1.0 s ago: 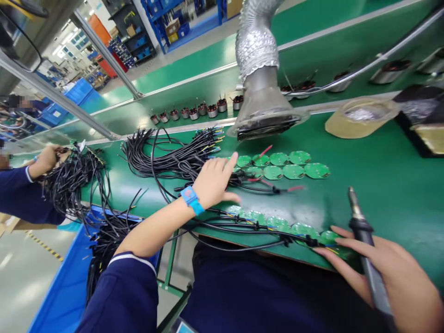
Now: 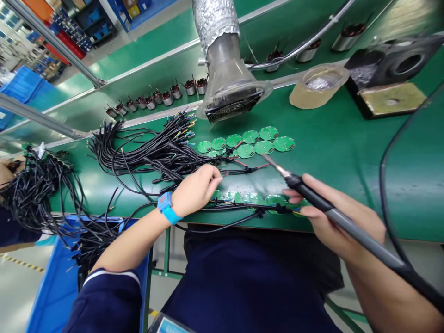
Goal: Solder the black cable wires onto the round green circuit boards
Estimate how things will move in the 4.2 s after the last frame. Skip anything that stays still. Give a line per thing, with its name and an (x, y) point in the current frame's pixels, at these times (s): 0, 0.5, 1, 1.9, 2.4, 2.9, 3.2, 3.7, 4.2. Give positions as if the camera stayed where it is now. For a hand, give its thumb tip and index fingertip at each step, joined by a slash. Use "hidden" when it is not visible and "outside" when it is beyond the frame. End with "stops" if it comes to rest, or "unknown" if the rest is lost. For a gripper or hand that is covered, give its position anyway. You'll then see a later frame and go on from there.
grey soldering iron: (336, 216) (299, 199) (293, 196) (296, 194) (289, 195) (292, 196) (292, 195) (293, 195) (301, 195)
black cable with red lead: (219, 176) (215, 194) stops
left hand: (221, 180)/(221, 182) (216, 195)/(213, 199) stops
right hand: (297, 204)/(301, 175) (262, 196)/(262, 196) (258, 195)/(259, 196) (264, 193)/(261, 191) (257, 195)/(255, 193) (260, 195)/(257, 193) (261, 196)/(258, 194) (261, 194)/(257, 191) (266, 193)/(262, 190)

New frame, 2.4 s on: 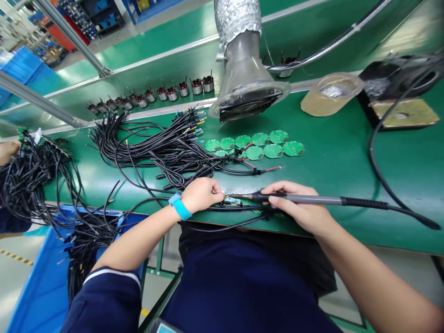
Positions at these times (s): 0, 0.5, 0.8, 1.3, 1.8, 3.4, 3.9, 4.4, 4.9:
grey soldering iron: (300, 199) (302, 200) (302, 199) (303, 199) (312, 200) hidden (358, 222) (351, 210) (346, 201)
right hand: (266, 196)/(263, 194) (269, 197)/(265, 195) (269, 198)/(266, 196) (270, 196)/(265, 193) (275, 196)/(270, 192) unknown

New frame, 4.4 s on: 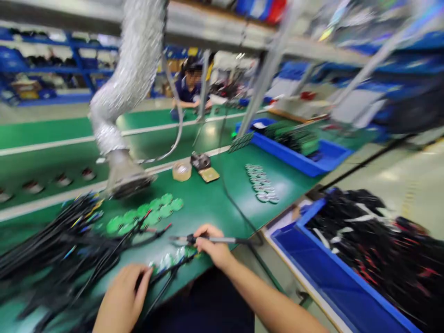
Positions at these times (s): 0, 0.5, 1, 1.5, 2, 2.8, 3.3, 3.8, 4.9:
grey soldering iron: (208, 240) (205, 235) (203, 239) (205, 238) (202, 240) (211, 239) (215, 237) (219, 230) (218, 233)
black cable with red lead: (143, 225) (143, 225) (143, 225) (143, 225) (143, 225) (143, 225) (145, 218) (159, 237) (166, 264)
left hand: (150, 273)/(152, 274) (153, 268)/(151, 279) (154, 269)/(151, 280) (153, 271)/(150, 282) (154, 271)/(152, 279) (154, 270)/(148, 281) (147, 216)/(146, 218) (162, 235)/(161, 241) (166, 260)/(164, 266)
right hand: (196, 239)/(198, 237) (189, 244)/(190, 243) (184, 249)/(186, 248) (187, 249)/(188, 246) (184, 250)/(185, 248) (195, 243)/(196, 240) (202, 236)/(202, 232) (204, 234)/(205, 230) (199, 241)/(200, 241)

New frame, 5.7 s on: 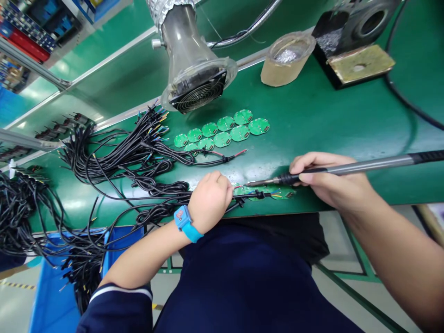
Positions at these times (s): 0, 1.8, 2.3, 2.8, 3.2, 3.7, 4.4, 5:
grey soldering iron: (340, 169) hidden hidden (364, 180) (405, 186) (378, 189) (377, 192) (373, 205)
black cable with red lead: (223, 160) hidden hidden (246, 185) (243, 182) (247, 185) stops

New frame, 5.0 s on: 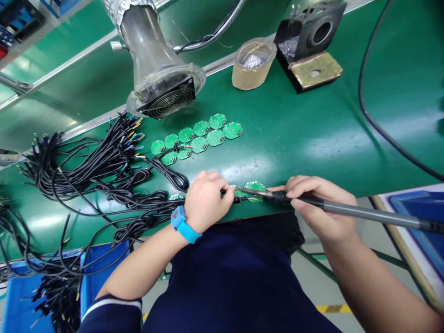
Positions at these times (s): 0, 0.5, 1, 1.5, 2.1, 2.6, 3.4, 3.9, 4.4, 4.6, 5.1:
grey soldering iron: (330, 206) (333, 210) (337, 209) (337, 204) (345, 204) (331, 193) (400, 200) (392, 202) (378, 203) (379, 203) (373, 204)
black cable with red lead: (164, 168) (164, 168) (164, 168) (164, 168) (164, 168) (164, 168) (203, 189) (208, 188) stops
left hand: (230, 188)/(226, 198) (231, 188)/(226, 197) (230, 188)/(226, 197) (236, 192)/(229, 195) (236, 193)/(228, 196) (228, 178)/(222, 177) (262, 192)/(257, 194) (257, 187)/(250, 191) stops
right hand: (289, 200)/(290, 196) (290, 203)/(289, 200) (296, 198)/(296, 197) (295, 196)/(294, 195) (304, 196)/(305, 194) (296, 184)/(302, 175) (354, 188)/(358, 188) (334, 192)/(334, 192) (325, 195)/(326, 193) (331, 194)/(330, 192) (324, 195)/(324, 192)

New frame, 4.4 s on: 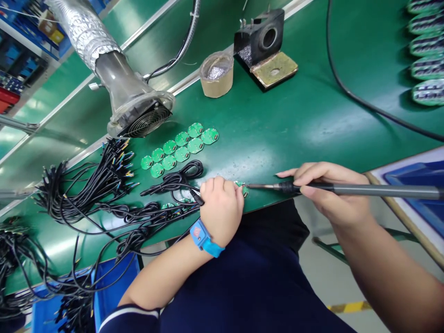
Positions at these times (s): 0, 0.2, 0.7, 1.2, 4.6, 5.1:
right hand: (296, 187)/(296, 185) (300, 185)/(299, 184) (295, 187)/(294, 185) (307, 182)/(307, 179) unknown

